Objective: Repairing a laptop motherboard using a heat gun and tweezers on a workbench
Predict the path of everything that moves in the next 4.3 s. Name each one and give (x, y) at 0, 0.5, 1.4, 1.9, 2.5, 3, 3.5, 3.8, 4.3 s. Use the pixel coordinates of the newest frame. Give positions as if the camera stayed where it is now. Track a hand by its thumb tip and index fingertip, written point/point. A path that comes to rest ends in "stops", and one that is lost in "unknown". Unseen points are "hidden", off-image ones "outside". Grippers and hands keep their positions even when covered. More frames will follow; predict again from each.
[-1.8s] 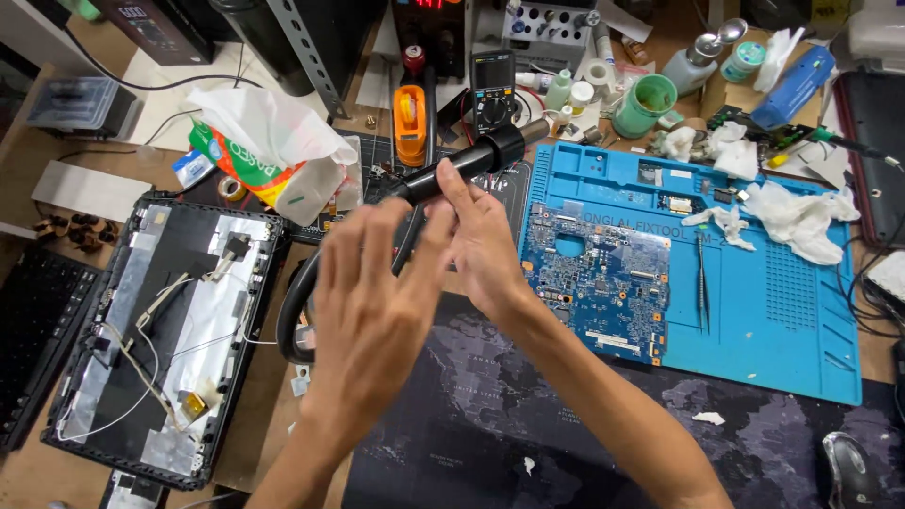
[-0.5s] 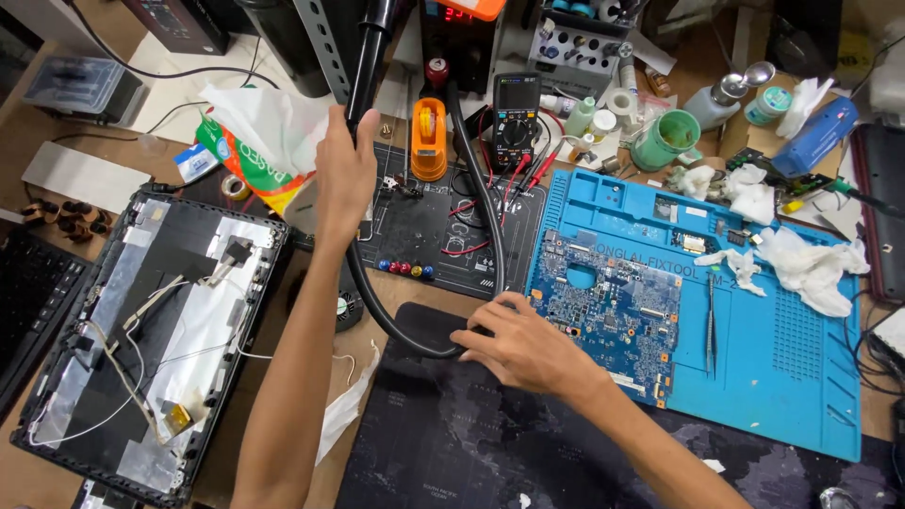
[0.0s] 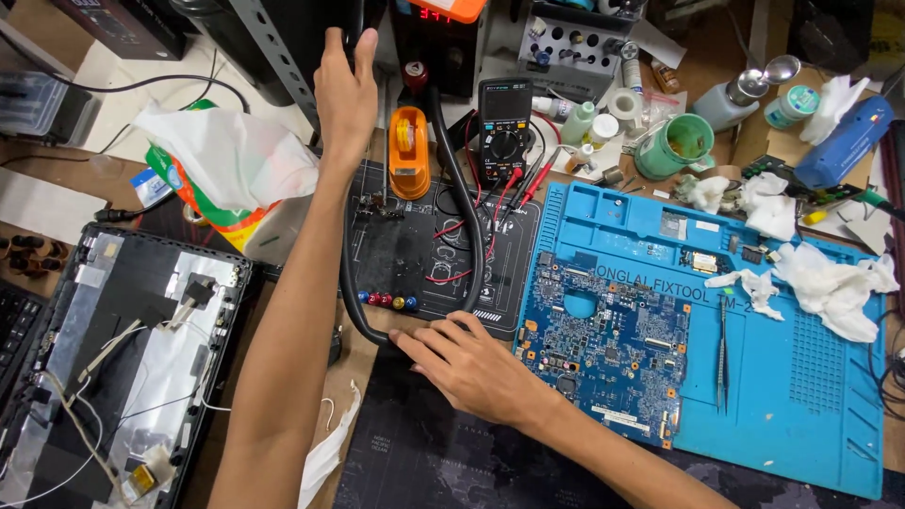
black heat gun with hose: (353, 28) (367, 35) (371, 42) stops
small white tissue wad: (756, 288) (756, 288) (756, 288) (766, 296) (774, 341) (747, 336) (658, 304) (634, 304) (628, 302)
left hand: (368, 33)/(359, 46) (370, 61)/(352, 45) (664, 284)/(669, 274) (733, 326)/(746, 320) (776, 334)/(778, 324) (626, 288)/(643, 282) (561, 254)/(576, 253) stops
right hand: (414, 366)/(396, 334) (425, 361)/(405, 342) (728, 327)/(719, 299) (779, 314)/(768, 307) (799, 346)/(801, 327) (764, 342)/(758, 326) (671, 303)/(664, 293) (643, 307)/(636, 305) (642, 299)/(631, 304)

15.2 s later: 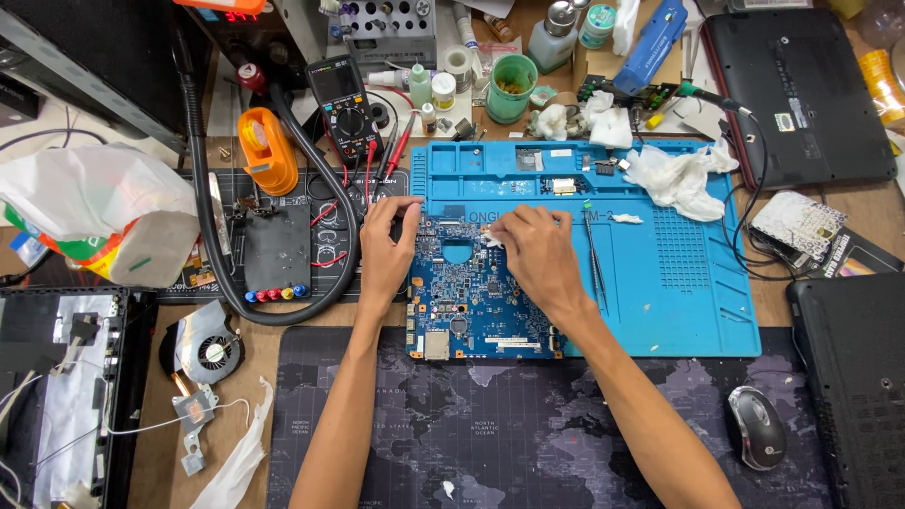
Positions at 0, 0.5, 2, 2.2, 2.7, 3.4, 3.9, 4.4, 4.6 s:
small white tissue wad: (491, 238) (503, 227) (496, 232) (494, 233) (489, 237) (496, 234) (493, 237) (521, 213) (521, 213)
left hand: (414, 202)/(425, 199) (414, 203)/(424, 199) (414, 201)/(425, 199) (413, 202)/(425, 199) (413, 202)/(424, 199) (413, 202)/(424, 200) (413, 203)/(424, 200) (419, 209)/(429, 206) (472, 238)/(471, 226)
right hand: (498, 230)/(493, 232) (508, 222)/(506, 226) (504, 226)/(502, 227) (501, 228)/(499, 229) (497, 228)/(494, 229) (499, 225)/(497, 226) (499, 230)/(497, 230) (564, 269)/(583, 227) (665, 347)/(688, 316)

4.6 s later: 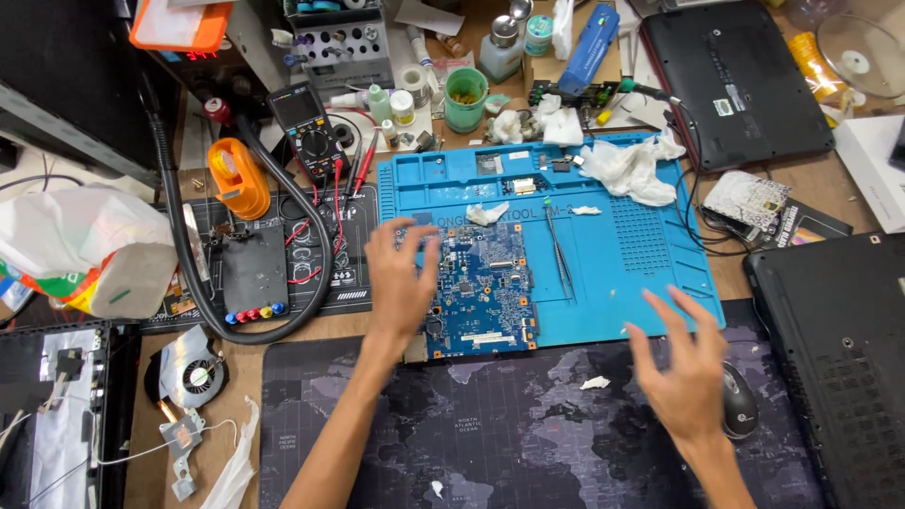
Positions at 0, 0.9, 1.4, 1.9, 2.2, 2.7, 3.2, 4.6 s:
black tweezers: (560, 256) (560, 256) (560, 256) (560, 256) (560, 256) (560, 256) (560, 256) (555, 238)
left hand: (439, 241)/(438, 230) (624, 387)/(621, 371) (622, 388)/(617, 371) (623, 389)/(620, 372) (623, 388)/(618, 373) (622, 389)/(618, 372) (622, 388)/(617, 372) (448, 284)/(450, 274)
right hand: (631, 328)/(647, 295) (705, 402)/(712, 380) (706, 407)/(713, 383) (706, 403)/(715, 378) (704, 401)/(716, 377) (705, 399)/(718, 376) (700, 400)/(719, 373) (569, 271)/(555, 261)

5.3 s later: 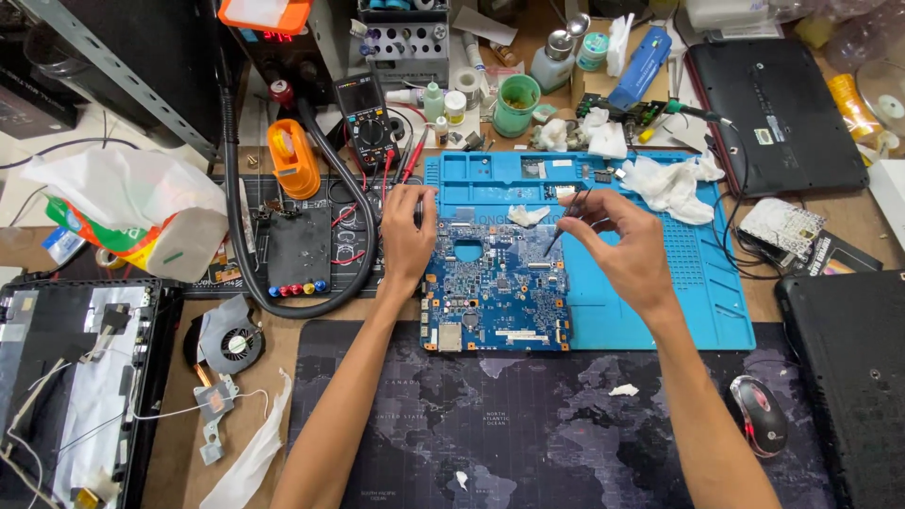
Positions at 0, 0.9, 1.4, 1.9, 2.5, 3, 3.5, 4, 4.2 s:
small white tissue wad: (527, 215) (527, 215) (527, 215) (527, 215) (527, 215) (504, 222) (498, 227) (524, 223) (510, 227)
black tweezers: (563, 226) (413, 192) stops
left hand: (427, 191)/(437, 194) (421, 173)/(427, 173) (421, 174)/(428, 175) (423, 175)/(429, 175) stops
right hand: (561, 222)/(561, 202) (426, 43)/(431, 33) (415, 33)/(418, 23) (419, 44)/(424, 31) (498, 174)/(497, 168) (516, 228)/(512, 224) (510, 232)/(508, 232) (543, 238)/(533, 237) (522, 233)/(511, 221)

